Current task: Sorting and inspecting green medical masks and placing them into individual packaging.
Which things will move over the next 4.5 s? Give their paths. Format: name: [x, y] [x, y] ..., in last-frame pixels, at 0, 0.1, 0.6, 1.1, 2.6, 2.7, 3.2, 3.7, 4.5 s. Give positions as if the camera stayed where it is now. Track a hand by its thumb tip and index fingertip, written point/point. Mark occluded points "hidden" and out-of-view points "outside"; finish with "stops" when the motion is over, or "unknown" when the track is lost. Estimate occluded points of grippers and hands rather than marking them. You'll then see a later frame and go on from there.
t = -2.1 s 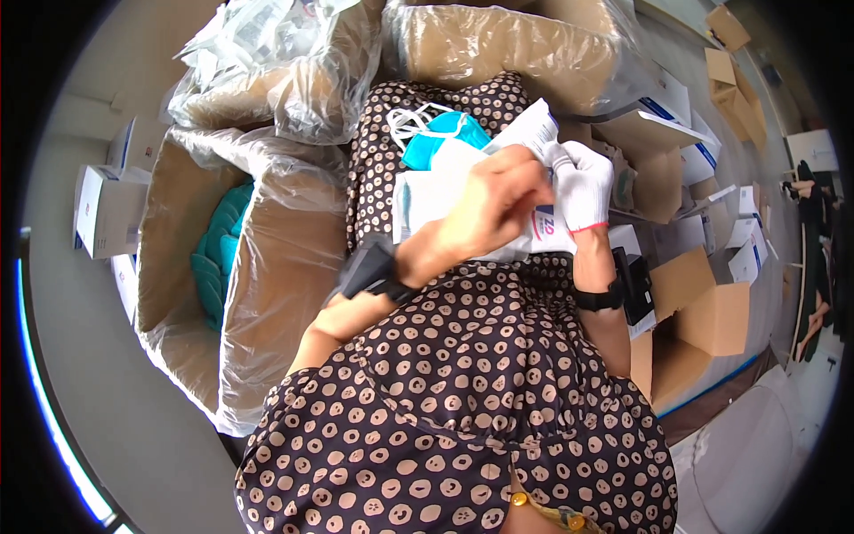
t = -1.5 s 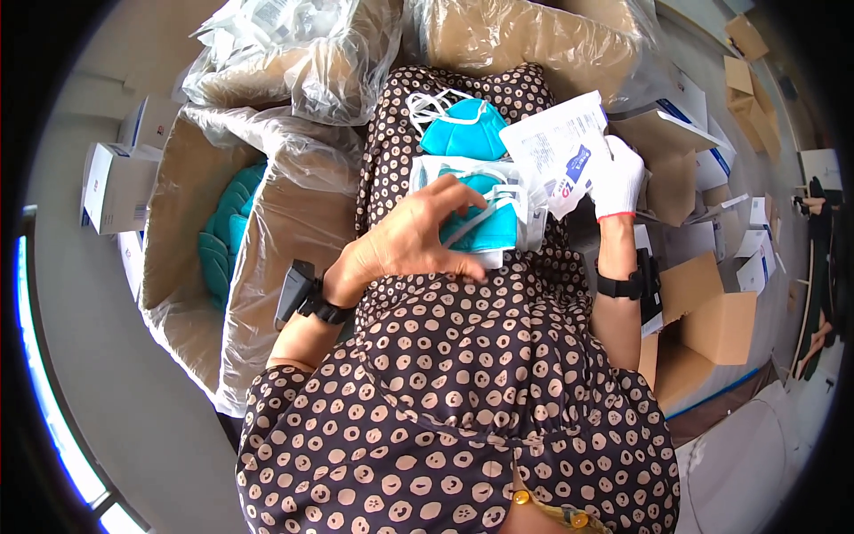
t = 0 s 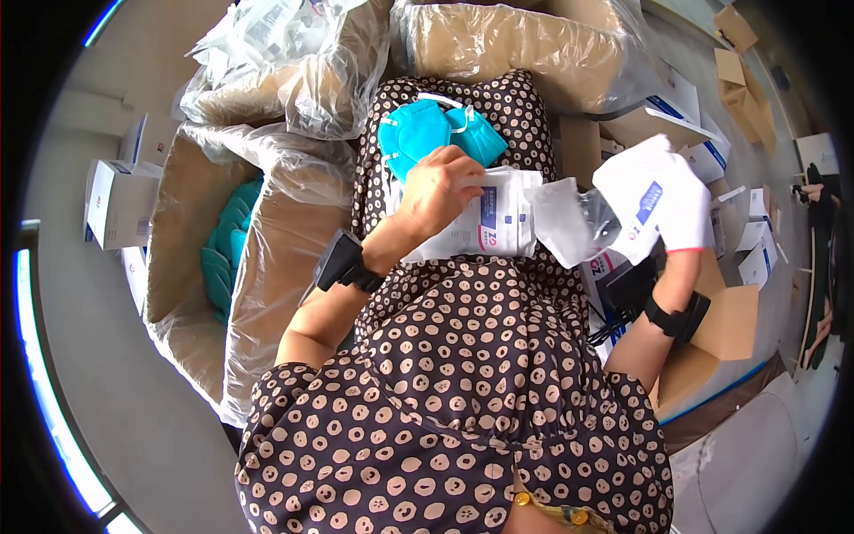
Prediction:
teal folded mask: hidden hidden hidden [516, 207] [528, 73] [442, 45] [441, 159] stops
white printed mask wrapper: [634, 198] [613, 199] [556, 228] [573, 232] [638, 222] [647, 213] [620, 157] [515, 93] [574, 173]
white printed mask wrapper: [474, 218] [475, 217] [478, 218] [502, 208] [606, 190] [622, 175] [567, 123] [409, 112] [575, 108]
left hand: [479, 192]/[479, 179] [473, 189]/[472, 176] [507, 179]/[503, 169] [492, 250]/[475, 238] [467, 66]/[462, 58] [396, 44]/[394, 36] [503, 83]/[507, 81] [447, 114]/[450, 116] [519, 161]/[524, 132]
right hand: [666, 166]/[657, 160] [634, 168]/[632, 165] [533, 175]/[535, 165] [586, 154]/[588, 166] [674, 159]/[674, 158] [687, 152]/[688, 156] [685, 88]/[667, 96] [583, 54]/[577, 55] [549, 120]/[541, 110]

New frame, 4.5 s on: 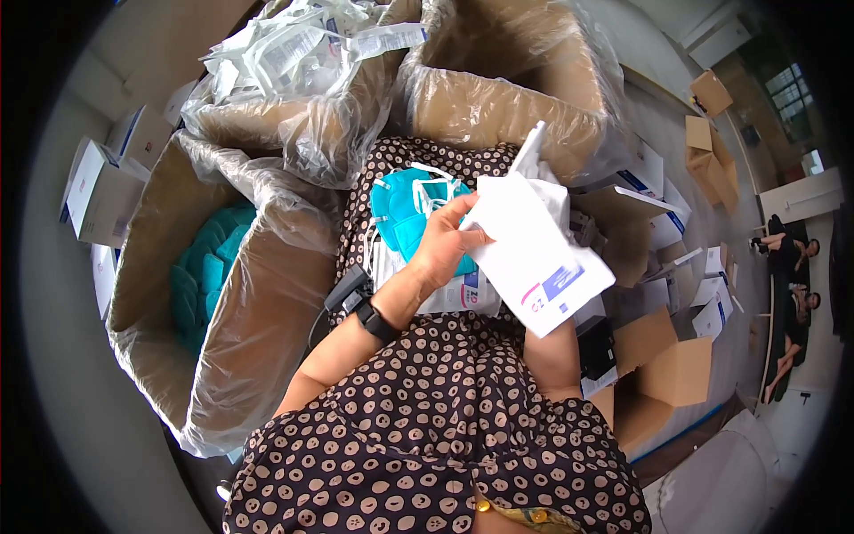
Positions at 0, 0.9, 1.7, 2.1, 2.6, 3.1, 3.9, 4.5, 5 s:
teal folded mask: [394, 198] [394, 198] [394, 198] [394, 198] [394, 198] [394, 198] [396, 203] [393, 222] [420, 213]
teal folded mask: [424, 224] [424, 224] [424, 224] [424, 224] [424, 224] [424, 224] [476, 234] [429, 242] [514, 211]
white printed mask wrapper: [538, 254] [476, 171] [253, 40] [265, 65] [273, 83] stops
white printed mask wrapper: [544, 191] [488, 120] [273, 27] [295, 28] [303, 65] hidden hidden hidden hidden
left hand: [488, 239]/[496, 212] [425, 170]/[438, 153] [299, 27]/[249, 41] [327, 80]/[321, 70] [326, 106]/[329, 105] [373, 129]/[363, 129] [359, 192]/[365, 193] [400, 225]/[428, 246] [400, 222]/[405, 228]
right hand: [519, 200]/[512, 190] [541, 173]/[499, 162] [536, 229]/[520, 228] [529, 228]/[516, 229] [531, 227]/[518, 225] [514, 237]/[517, 225] [520, 227]/[510, 222] [460, 231]/[461, 229] [549, 206]/[553, 197]

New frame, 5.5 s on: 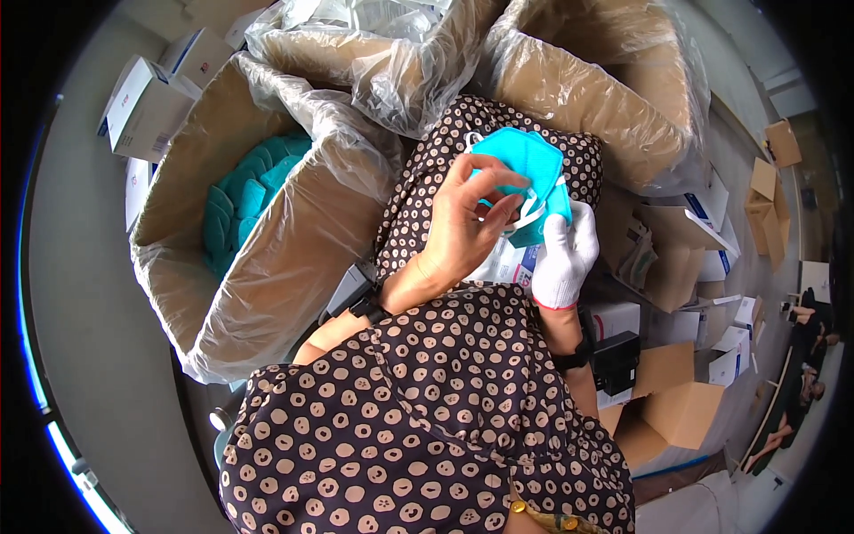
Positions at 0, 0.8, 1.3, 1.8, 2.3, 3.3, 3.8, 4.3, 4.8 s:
teal folded mask: [532, 179] [532, 179] [532, 179] [532, 179] [532, 179] [532, 179] [522, 183] [531, 190] [569, 190]
teal folded mask: [518, 160] [534, 152] [520, 162] [523, 142] [526, 119] [541, 218] hidden hidden hidden
teal folded mask: [540, 218] [530, 197] [523, 210] [503, 171] [507, 167] [531, 250] [576, 246] [581, 246] [554, 232]
left hand: [521, 206]/[523, 180] [525, 215]/[510, 170] [518, 215]/[516, 185] [501, 180]/[492, 143] [494, 156]/[492, 123] [520, 242]/[522, 221] [484, 172]/[474, 160] [541, 152]/[546, 140] [550, 190]/[545, 180]
right hand: [555, 213]/[554, 203] [572, 204]/[560, 197] [579, 202]/[587, 186] [569, 221]/[559, 215] [608, 253]/[610, 247] [601, 302]/[625, 253] [602, 244]/[594, 228] [611, 245]/[614, 214] [582, 234]/[579, 219]

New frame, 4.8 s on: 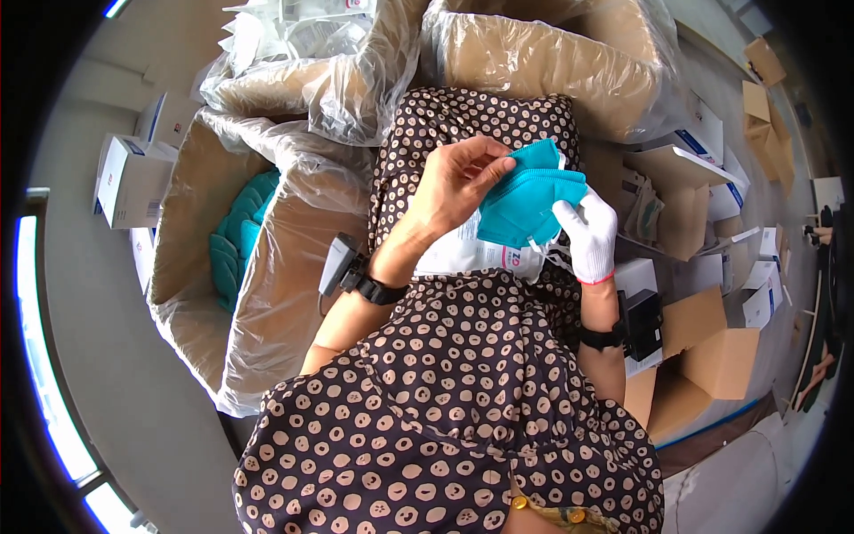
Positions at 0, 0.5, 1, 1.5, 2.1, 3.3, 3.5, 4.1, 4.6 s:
teal folded mask: [530, 207] [520, 203] [515, 201] [463, 161] [472, 140] [466, 143] [455, 138] [451, 143] [417, 133]
left hand: [512, 165]/[506, 156] [516, 159]/[521, 155] [513, 178]/[512, 158] [458, 131]/[459, 114] [467, 100]/[470, 96] [462, 115]/[460, 107] [450, 111]/[448, 99] [569, 149]/[547, 156] [485, 97]/[478, 94]
right hand: [561, 202]/[555, 187] [548, 190]/[542, 180] [533, 197]/[547, 181] [554, 204]/[546, 219] [616, 208]/[590, 216] [601, 207]/[580, 223] [587, 197]/[568, 209] [536, 188]/[538, 182] [535, 210]/[524, 225]

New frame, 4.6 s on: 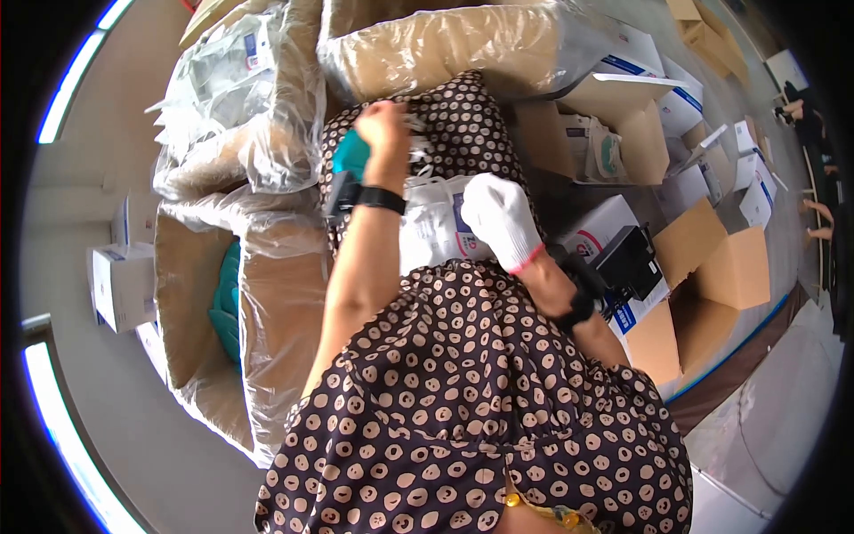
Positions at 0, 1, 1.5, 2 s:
teal folded mask: [352, 155] [361, 146] [331, 146] [334, 159]
left hand: [403, 98]/[395, 99] [330, 57]/[341, 67] [397, 109]/[393, 125] [410, 116]/[398, 141]
right hand: [473, 188]/[468, 206] [484, 161]/[485, 132] [387, 151]/[393, 152] [490, 156]/[479, 164]

